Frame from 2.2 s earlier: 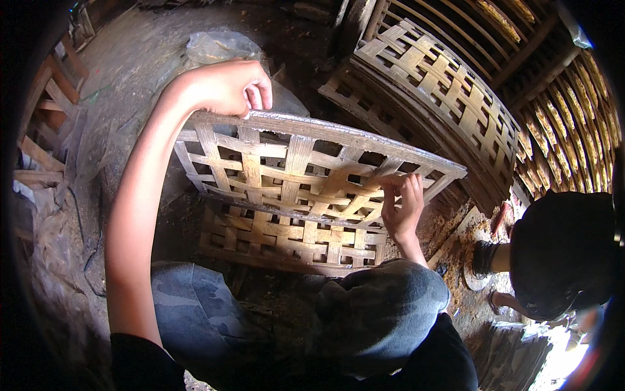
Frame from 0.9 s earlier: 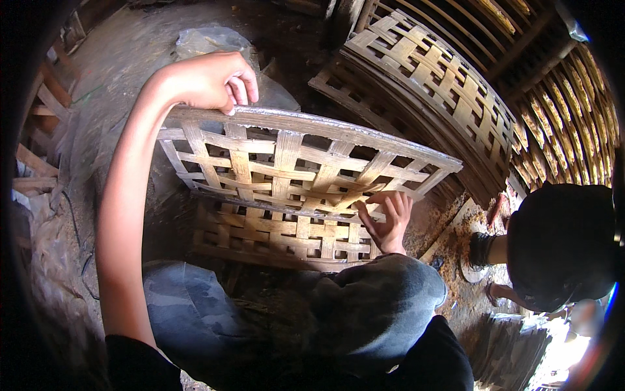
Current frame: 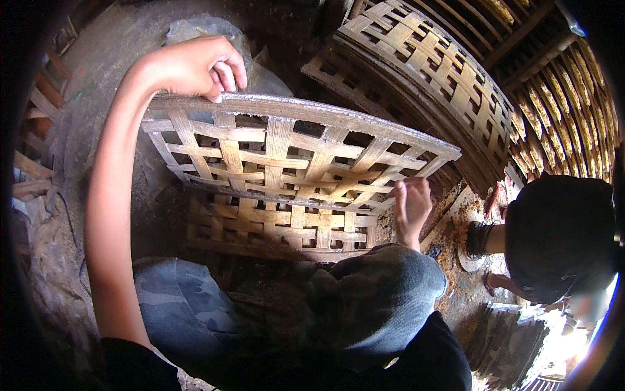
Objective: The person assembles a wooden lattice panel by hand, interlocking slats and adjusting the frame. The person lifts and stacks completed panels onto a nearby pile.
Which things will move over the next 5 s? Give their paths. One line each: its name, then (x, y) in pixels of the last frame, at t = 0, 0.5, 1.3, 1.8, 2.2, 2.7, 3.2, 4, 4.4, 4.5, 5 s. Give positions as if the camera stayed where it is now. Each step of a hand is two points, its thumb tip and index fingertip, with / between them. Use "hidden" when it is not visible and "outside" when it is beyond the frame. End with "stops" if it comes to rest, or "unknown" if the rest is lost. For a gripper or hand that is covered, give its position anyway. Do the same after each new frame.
left hand: (216, 99)/(240, 85) (213, 98)/(237, 83) (213, 94)/(235, 80) (212, 94)/(233, 80) (211, 97)/(235, 80) (213, 96)/(239, 84) (215, 97)/(237, 82) (215, 90)/(238, 79) (228, 92)/(251, 78) (228, 92)/(250, 78) (230, 102)/(252, 87)
right hand: (393, 184)/(396, 186) (370, 189)/(365, 184) (358, 197)/(353, 194) (354, 194)/(352, 193) (351, 194)/(349, 195) (354, 199)/(353, 203) (343, 228)/(345, 225) (410, 201)/(414, 196) (425, 189)/(423, 182) stops

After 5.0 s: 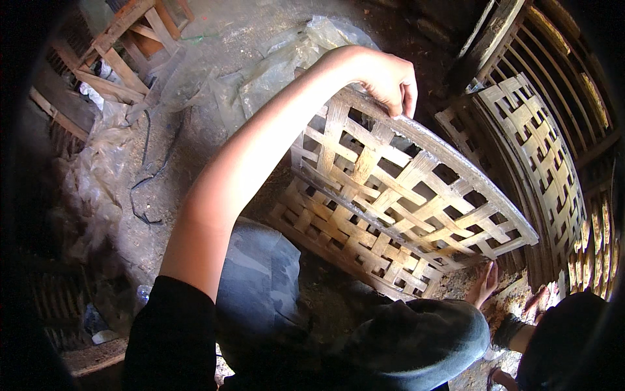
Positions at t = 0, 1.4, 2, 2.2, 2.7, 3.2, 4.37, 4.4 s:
woven bamboo lattice panel: (395, 188) (377, 225) stops
woven bamboo lattice panel: (537, 152) (537, 152) (537, 152) (537, 152) (545, 158) (542, 157) (411, 200) (408, 200)
left hand: (388, 120)/(408, 117) (371, 137)/(381, 135) (348, 133)/(354, 132) (342, 133)/(349, 132) (324, 137)/(328, 133) (320, 134)/(326, 130) (394, 129)/(396, 120) (394, 130)/(395, 121)
right hand: (493, 262)/(491, 255) (453, 277)/(451, 279) (471, 272)/(476, 270) (524, 240)/(528, 240) (544, 186)/(556, 201) (542, 186)/(555, 206) (417, 250)/(443, 255) (416, 250)/(442, 255)

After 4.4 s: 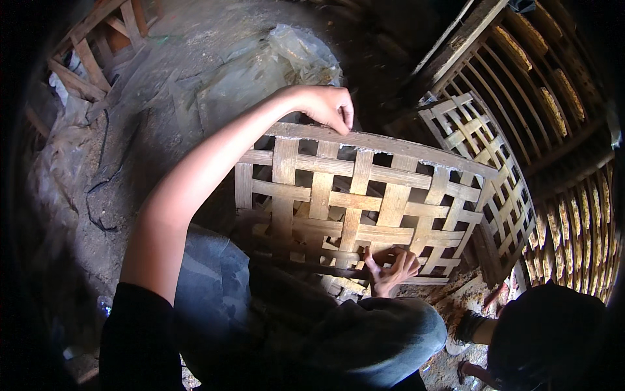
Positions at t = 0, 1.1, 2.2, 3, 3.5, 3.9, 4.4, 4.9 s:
woven bamboo lattice panel: (356, 202) (351, 203) (366, 211) stops
left hand: (343, 135)/(345, 126) (361, 150)/(364, 139) (356, 146)/(360, 136) (358, 145)/(364, 136) stops
right hand: (366, 250)/(393, 254) (398, 265)/(404, 264) (434, 269)/(434, 269) (410, 230)/(415, 230) (408, 235)/(415, 236) (405, 232)/(409, 231) (405, 230)/(414, 231) (409, 241)/(415, 242)

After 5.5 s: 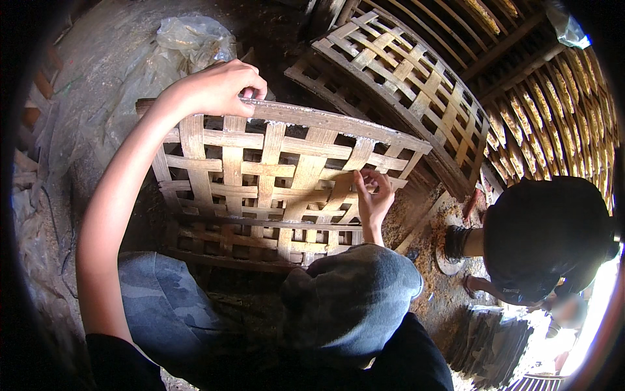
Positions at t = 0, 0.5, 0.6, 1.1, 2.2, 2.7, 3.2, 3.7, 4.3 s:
woven bamboo lattice panel: (285, 174) (284, 173) (282, 174) (275, 176) (264, 174) (253, 173) (262, 170) (263, 175) (266, 180)
left hand: (247, 110)/(254, 98) (247, 109)/(253, 98) (247, 110)/(253, 99) (247, 108)/(251, 98) (249, 108)/(247, 105) (257, 106)/(263, 98) (256, 109)/(263, 100) (161, 200)/(165, 187) (164, 192)/(164, 181)
right hand: (356, 173)/(363, 172) (357, 176)/(362, 176) (357, 176)/(362, 177) (377, 195)/(380, 196) (361, 220)/(364, 218) (389, 195)/(395, 189) (347, 136)/(353, 113) (345, 144)/(351, 121) (345, 147)/(353, 126)

